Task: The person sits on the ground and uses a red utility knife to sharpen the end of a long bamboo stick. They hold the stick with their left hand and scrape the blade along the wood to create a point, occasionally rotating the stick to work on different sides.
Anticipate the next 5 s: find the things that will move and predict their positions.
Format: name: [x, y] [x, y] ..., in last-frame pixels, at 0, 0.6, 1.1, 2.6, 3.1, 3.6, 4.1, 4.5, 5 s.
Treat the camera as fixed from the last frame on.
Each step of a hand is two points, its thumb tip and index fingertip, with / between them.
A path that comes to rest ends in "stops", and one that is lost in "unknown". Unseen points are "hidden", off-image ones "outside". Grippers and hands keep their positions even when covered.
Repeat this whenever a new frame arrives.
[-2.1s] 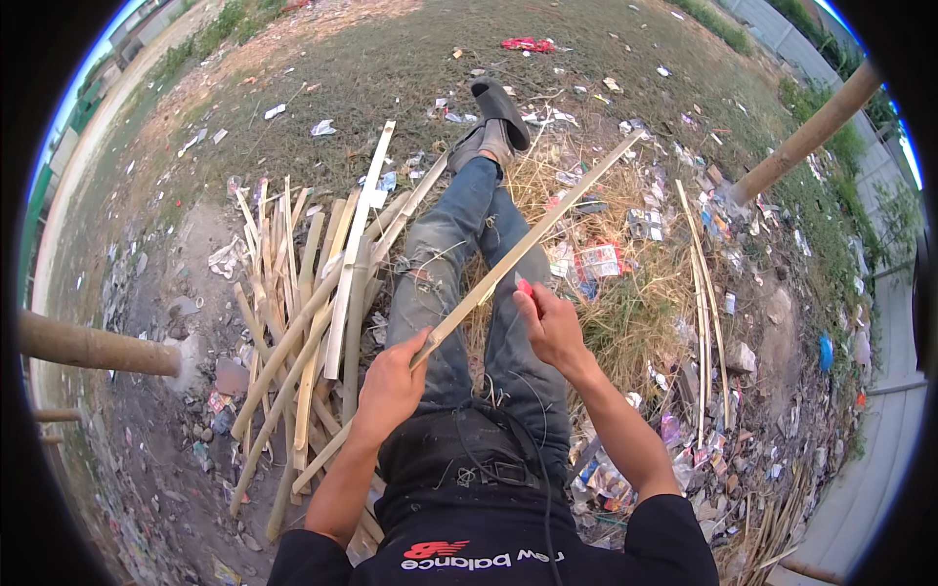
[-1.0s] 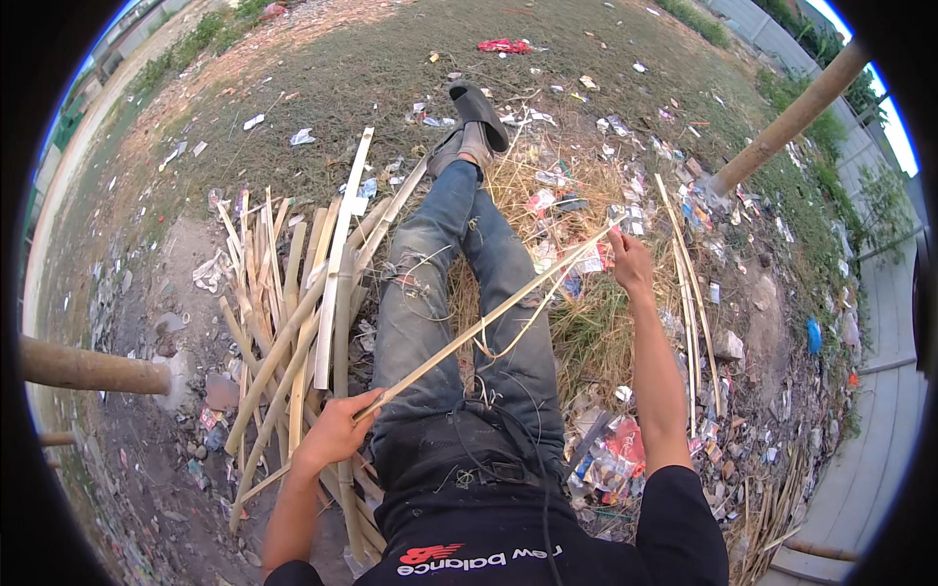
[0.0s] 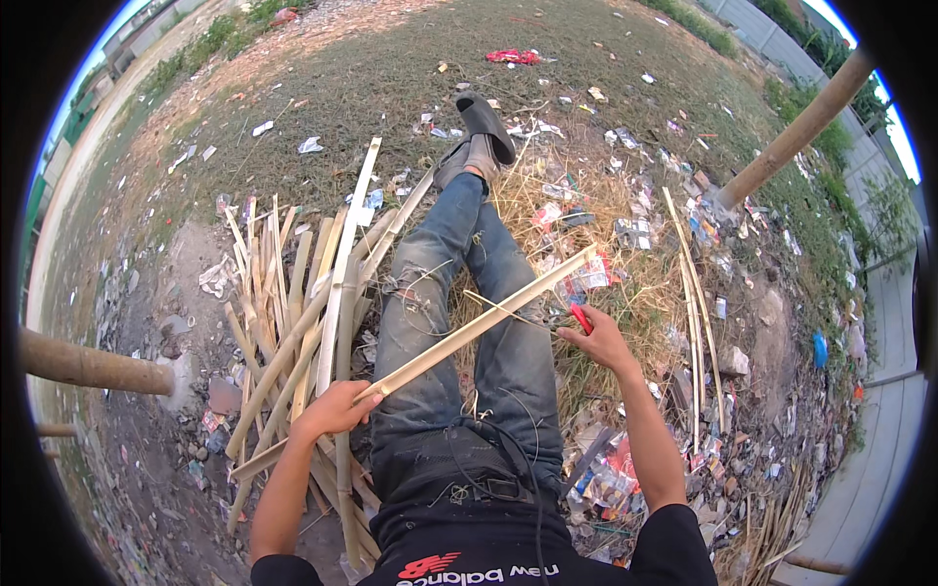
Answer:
long split bamboo stick: [425, 360] [429, 354] [441, 364] [497, 344] [495, 349] [500, 347] stops
red utility knife: [579, 318] [647, 286] [545, 312] [532, 323] [532, 326] [523, 344] [532, 351] [526, 344] [552, 334]
left hand: [382, 398]/[376, 404] [386, 395]/[381, 393] [416, 385]/[404, 384] [479, 377]/[474, 349] [478, 371]/[474, 363] [480, 370]/[477, 364] [481, 369]/[475, 365] [485, 371]/[480, 368] [490, 372]/[480, 359]
right hand: [561, 330]/[575, 312] [637, 281]/[640, 287] [545, 312]/[545, 320] [533, 321]/[534, 336] [533, 324]/[533, 337] [520, 338]/[529, 356] [520, 335]/[537, 359] [520, 337]/[542, 361] [533, 333]/[535, 347]

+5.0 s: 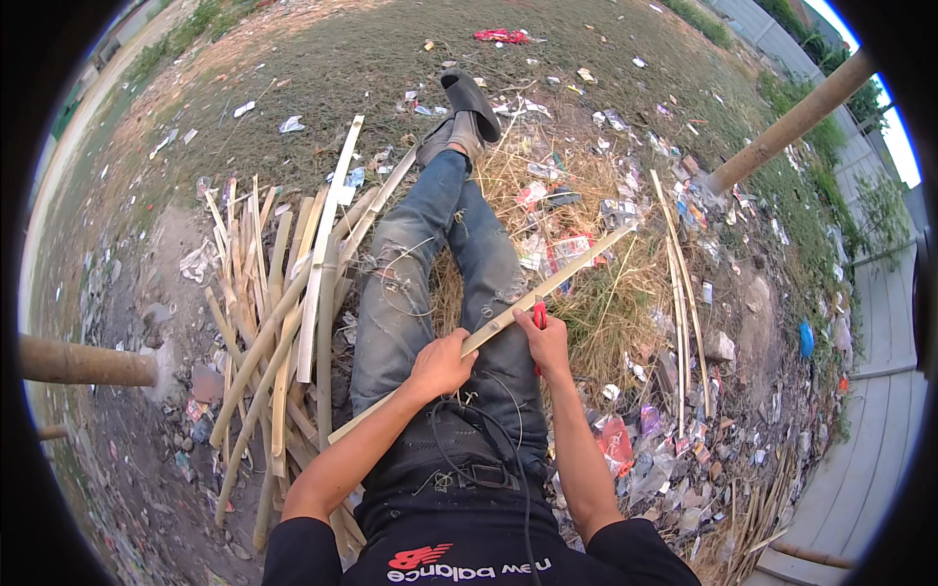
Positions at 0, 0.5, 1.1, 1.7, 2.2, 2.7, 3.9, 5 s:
long split bamboo stick: [488, 330] [482, 328] [484, 325] [490, 326] [488, 329] [487, 326] [447, 354] [465, 356]
red utility knife: [539, 315] [528, 343] [518, 322] [549, 313] [534, 312] [528, 319] [542, 309] [521, 330]
left hand: [475, 352]/[465, 339] [471, 343]/[458, 345] [474, 338]/[461, 344] [471, 344]/[459, 346] [468, 347]/[458, 346] [468, 347]/[459, 346] [425, 372]/[408, 372] [446, 372]/[434, 372]
right hand: [519, 313]/[521, 327] [508, 334]/[523, 347] [516, 323]/[527, 336] [530, 306]/[534, 320] [509, 316]/[516, 328] [528, 318]/[537, 339] [544, 309]/[545, 329] [521, 330]/[532, 343]

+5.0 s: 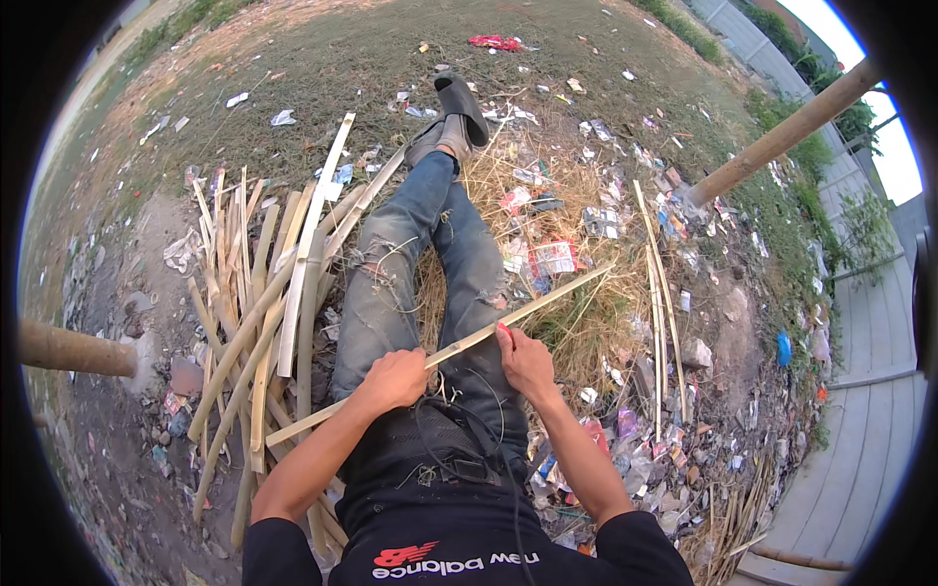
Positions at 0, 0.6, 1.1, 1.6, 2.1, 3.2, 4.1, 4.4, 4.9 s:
long split bamboo stick: [446, 353] [433, 356] [422, 357] [402, 367] [396, 372] [428, 345] [399, 373] [368, 389] [363, 388]
red utility knife: [501, 330] [525, 323] [509, 319] [483, 336] [540, 286] [489, 322] [474, 328] [478, 320] [573, 300]
left hand: [426, 369]/[414, 369] [406, 374]/[388, 381] [389, 383]/[371, 393] [343, 403]/[328, 408] [350, 407]/[335, 417] [418, 375]/[408, 343] [364, 417]/[360, 376] [319, 446]/[315, 401] [283, 453]/[278, 419]
right hand: [502, 329]/[512, 343] [518, 323]/[526, 338] [508, 318]/[516, 333] [483, 338]/[497, 349] [542, 287]/[548, 300] [488, 327]/[496, 335] [479, 328]/[488, 347] [481, 320]/[493, 340] [568, 306]/[568, 320]

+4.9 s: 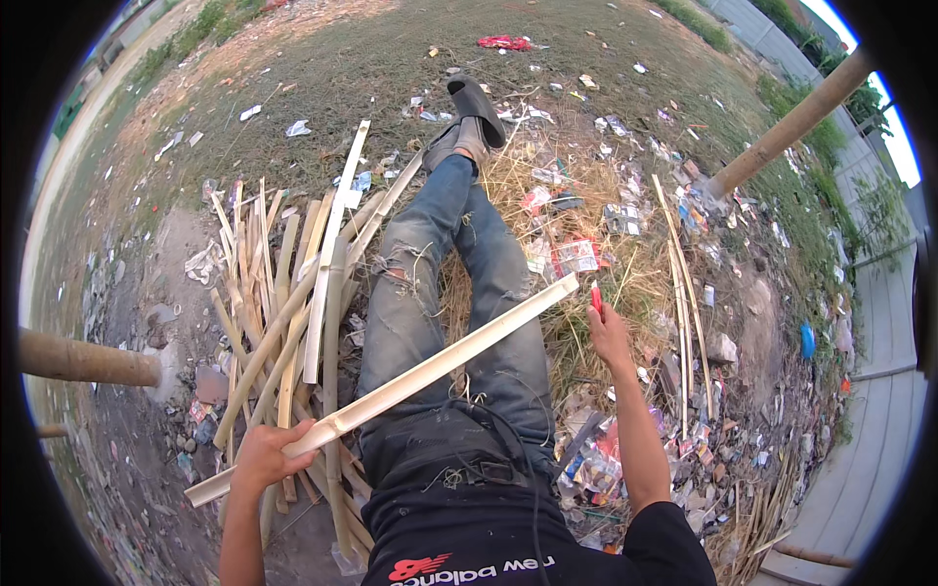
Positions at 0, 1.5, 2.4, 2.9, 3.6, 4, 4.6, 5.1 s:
long split bamboo stick: [390, 393] [380, 385] [388, 367] [403, 362] [423, 364] [425, 364] [447, 349] [453, 346]
red utility knife: [596, 297] [509, 313] [562, 291] [529, 298] [518, 305] [523, 305] [489, 322] [535, 298]
left hand: [310, 459]/[305, 426] [309, 441]/[306, 409] [291, 427]/[289, 399] [320, 423]/[320, 393] [372, 416]/[369, 381] [381, 412]/[376, 376] [423, 383]/[418, 351] [435, 374]/[421, 356]
right hand: [592, 304]/[593, 318] [517, 315]/[530, 332] [567, 299]/[562, 313] [535, 298]/[537, 320] [524, 307]/[523, 316] [528, 305]/[526, 316] [499, 324]/[504, 336] [537, 306]/[532, 329]

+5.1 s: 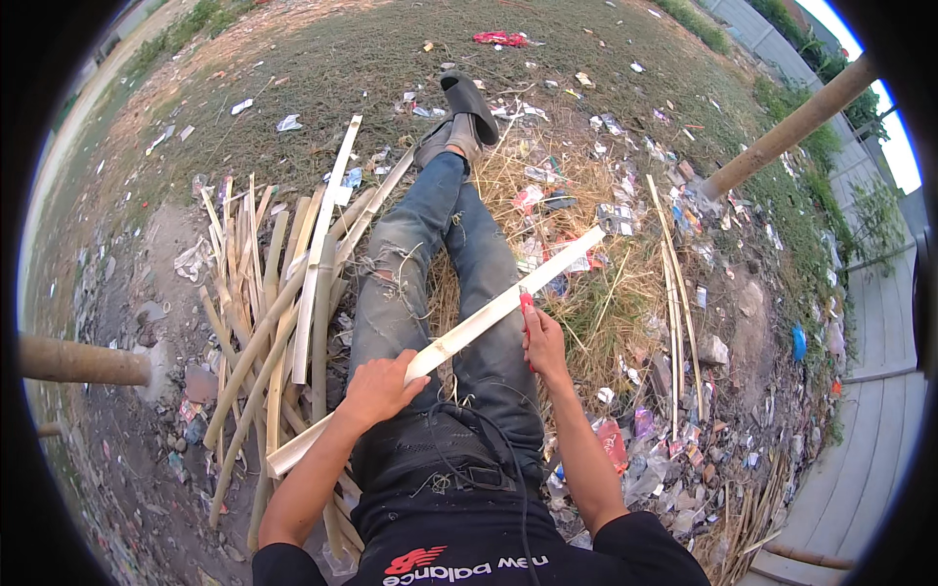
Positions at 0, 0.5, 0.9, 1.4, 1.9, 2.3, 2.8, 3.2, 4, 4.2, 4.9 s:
long split bamboo stick: [443, 349] [456, 339] [465, 336] [437, 357] [382, 391] [386, 402] [423, 367] [451, 349] [380, 392] [393, 388] [403, 380]
red utility knife: [526, 300] [512, 334] [490, 340] [491, 339] [528, 307] [624, 286] [512, 319] [479, 342] [617, 308] [604, 292] [522, 311]
left hand: [424, 377]/[411, 358] [445, 360]/[427, 361] [464, 353]/[440, 350] [417, 386]/[394, 379] [322, 450]/[302, 437] [299, 465]/[283, 468] [414, 381]/[390, 402] [458, 351]/[429, 370] [307, 446]/[288, 452] [327, 440]/[307, 447] [333, 430]/[313, 430]
right hand: [529, 309]/[522, 332] [514, 340]/[518, 350] [487, 348]/[503, 358] [487, 340]/[500, 356] [533, 304]/[540, 325] [621, 283]/[620, 310] [509, 323]/[519, 341] [477, 345]/[491, 360] [611, 304]/[613, 330] [598, 296]/[598, 320] [516, 316]/[526, 335]

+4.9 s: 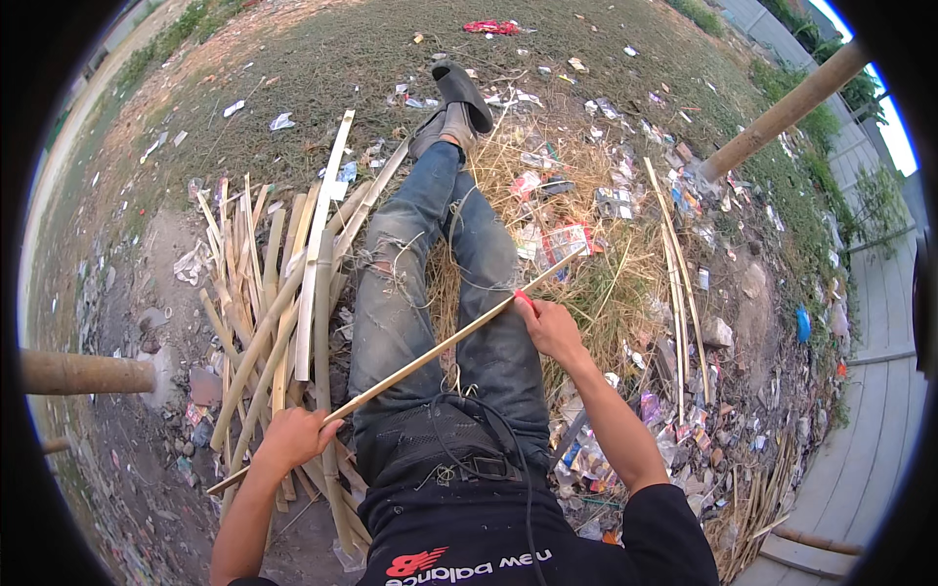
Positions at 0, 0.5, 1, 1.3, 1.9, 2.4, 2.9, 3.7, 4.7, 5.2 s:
long split bamboo stick: [405, 372] [393, 373] [390, 366] [393, 366] [391, 363] [396, 363] [432, 354] [477, 327] [479, 324] [488, 317]
red utility knife: [522, 297] [503, 313] [518, 303] [514, 309] [575, 272] [533, 292] [516, 303] [517, 309] [524, 330] [512, 307]
left hand: [337, 426]/[318, 427] [312, 429]/[295, 430] [306, 422]/[287, 422] [305, 422]/[287, 421] [301, 420]/[283, 420] [316, 417]/[296, 418] [395, 394]/[367, 402] [468, 346]/[455, 331] stops
right hand: [516, 302]/[528, 322] [508, 316]/[521, 328] [527, 300]/[539, 317] [521, 306]/[534, 320] [575, 275]/[575, 291] [537, 289]/[536, 304] [519, 302]/[518, 314] [523, 308]/[522, 328] [523, 314]/[529, 343] [495, 319]/[503, 327]

